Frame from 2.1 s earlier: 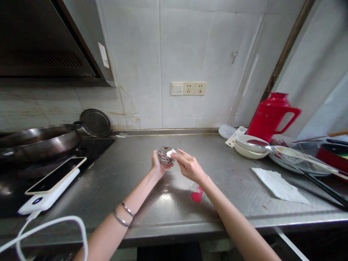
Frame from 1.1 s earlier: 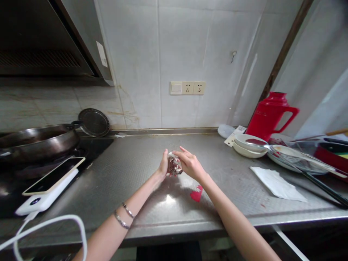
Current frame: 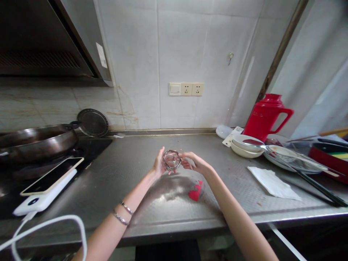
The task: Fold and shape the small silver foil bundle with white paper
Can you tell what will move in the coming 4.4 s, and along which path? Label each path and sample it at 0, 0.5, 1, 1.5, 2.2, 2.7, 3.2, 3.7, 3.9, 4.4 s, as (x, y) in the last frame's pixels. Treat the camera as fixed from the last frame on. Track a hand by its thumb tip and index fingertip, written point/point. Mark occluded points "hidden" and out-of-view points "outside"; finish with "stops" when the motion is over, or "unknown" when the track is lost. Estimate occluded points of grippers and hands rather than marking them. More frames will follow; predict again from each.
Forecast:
small shiny faceted silver-gray object: (172, 161) (172, 160) (176, 155) (174, 157) stops
small folded white tissue: (184, 159) (187, 164) (182, 153) (181, 150) (180, 145) (175, 149) (167, 153) (172, 149) (172, 150) (176, 149)
left hand: (165, 147)/(178, 153) (165, 147)/(178, 153) (174, 164)/(172, 143) (179, 166)/(169, 146) (178, 169)/(172, 151) (178, 171)/(173, 151) (179, 169)/(175, 153) (179, 169)/(177, 152) (180, 167)/(177, 154) (182, 165)/(177, 157)
right hand: (179, 155)/(182, 160) (176, 157)/(179, 162) (179, 152)/(182, 159) (173, 156)/(177, 160) (180, 147)/(181, 145) (176, 150)/(172, 151) (175, 158)/(167, 156) (178, 150)/(171, 150) (179, 153)/(171, 150) (183, 151)/(176, 150)

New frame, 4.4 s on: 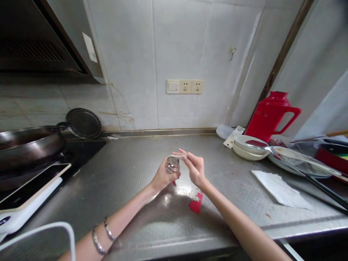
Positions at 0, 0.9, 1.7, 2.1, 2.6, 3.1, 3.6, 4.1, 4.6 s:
small folded white tissue: (175, 155) (168, 160) (166, 166) (175, 151) (177, 157) stops
left hand: (182, 174)/(176, 163) (181, 172)/(174, 159) (179, 170)/(171, 157) (177, 165)/(173, 160) (174, 162)/(173, 159) (171, 159)/(175, 158) (179, 175)/(167, 149) (180, 177)/(172, 154) (180, 178)/(172, 154)
right hand: (183, 158)/(175, 157) (178, 164)/(168, 161) (175, 166)/(165, 165) (181, 152)/(174, 150) (184, 153)/(177, 154) (169, 172)/(169, 151) (170, 164)/(169, 153) (179, 152)/(172, 156) (179, 158)/(170, 156)

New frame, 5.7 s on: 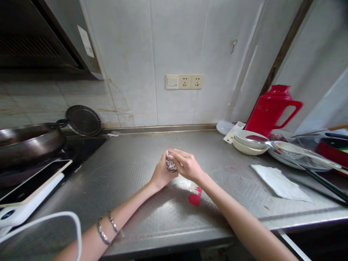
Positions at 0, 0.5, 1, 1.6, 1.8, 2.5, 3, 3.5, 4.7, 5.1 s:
small shiny faceted silver-gray object: (171, 162) (171, 159) (171, 159) (170, 158) (172, 159) (168, 155) (169, 159) (168, 158) (166, 155) (169, 157)
small folded white tissue: (169, 154) (177, 146) (174, 148) (174, 152) (174, 148) (166, 160) (168, 155) (165, 164) (175, 152) (171, 148)
left hand: (179, 171)/(173, 153) (179, 168)/(171, 153) (181, 168)/(173, 154) (180, 167)/(172, 155) (180, 169)/(172, 156) (176, 165)/(173, 159) (177, 167)/(173, 160) (176, 166)/(175, 165) (176, 161)/(172, 158) (178, 166)/(171, 155)
right hand: (172, 160)/(165, 158) (182, 147)/(174, 147) (178, 153)/(170, 148) (179, 157)/(170, 150) (178, 150)/(171, 146) (172, 163)/(162, 159) (173, 161)/(163, 158) (169, 163)/(162, 165) (179, 149)/(175, 152) (175, 150)/(170, 148)

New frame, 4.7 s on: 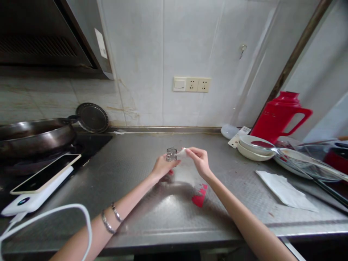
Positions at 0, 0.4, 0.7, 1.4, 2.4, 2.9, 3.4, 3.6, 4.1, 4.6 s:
small shiny faceted silver-gray object: (171, 154) (175, 157) (173, 155) (174, 157) (177, 162) (178, 162) (178, 160) (176, 159) (176, 160) (174, 156)
small folded white tissue: (182, 152) (177, 148) (177, 146) (179, 150) (176, 153) (187, 149) (179, 152) (176, 154) (173, 154) (188, 145)
left hand: (181, 161)/(177, 158) (183, 166)/(177, 155) (180, 164)/(174, 153) (182, 169)/(172, 144) (185, 175)/(179, 154) (186, 176)/(180, 154) (187, 172)/(181, 153) (185, 168)/(180, 155) (184, 172)/(180, 159) (184, 164)/(177, 155)
right hand: (186, 150)/(181, 152) (181, 150)/(176, 148) (175, 162)/(174, 146) (179, 151)/(175, 154) (180, 156)/(173, 154) (192, 149)/(185, 152) (183, 155)/(176, 152) (182, 161)/(173, 158) (179, 158)/(171, 155) (194, 144)/(188, 146)

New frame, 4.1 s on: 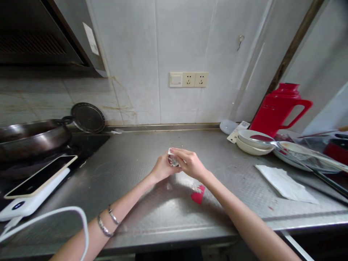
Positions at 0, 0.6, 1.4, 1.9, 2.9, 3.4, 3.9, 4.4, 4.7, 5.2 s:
small folded white tissue: (170, 152) (185, 141) (182, 145) (174, 145) (178, 146) (177, 148) (185, 143) (177, 149) (176, 150) (186, 140)
left hand: (182, 169)/(178, 157) (181, 161)/(175, 152) (182, 159)/(176, 154) (179, 155)/(177, 152) (182, 168)/(173, 148) (183, 169)/(176, 148) (183, 168)/(173, 148) (183, 170)/(176, 149) (184, 170)/(178, 153) (185, 167)/(174, 150)
right hand: (176, 156)/(168, 153) (191, 141)/(186, 143) (189, 143)/(183, 144) (175, 166)/(171, 143) (180, 145)/(177, 150) (180, 149)/(173, 149) (192, 140)/(185, 145) (181, 150)/(173, 151) (181, 154)/(172, 153) (192, 138)/(186, 143)

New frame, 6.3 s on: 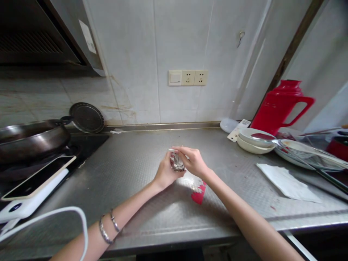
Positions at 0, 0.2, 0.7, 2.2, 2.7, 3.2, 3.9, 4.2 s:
small shiny faceted silver-gray object: (177, 161) (176, 160) (176, 158) (172, 155) (168, 150) (171, 157) (175, 157) (172, 153)
small folded white tissue: (172, 150) (172, 151) (184, 139) (173, 149) (173, 155) (173, 149) (185, 138) (174, 144)
left hand: (184, 171)/(177, 157) (183, 168)/(177, 153) (186, 167)/(178, 155) (181, 161)/(177, 153) (179, 156)/(175, 154) (180, 164)/(178, 153) (185, 166)/(176, 153) (182, 161)/(174, 148)
right hand: (178, 152)/(171, 150) (178, 154)/(169, 152) (188, 141)/(182, 139) (180, 155)/(170, 150) (180, 155)/(171, 154) (173, 160)/(165, 156) (190, 139)/(184, 140) (177, 147)/(172, 144)

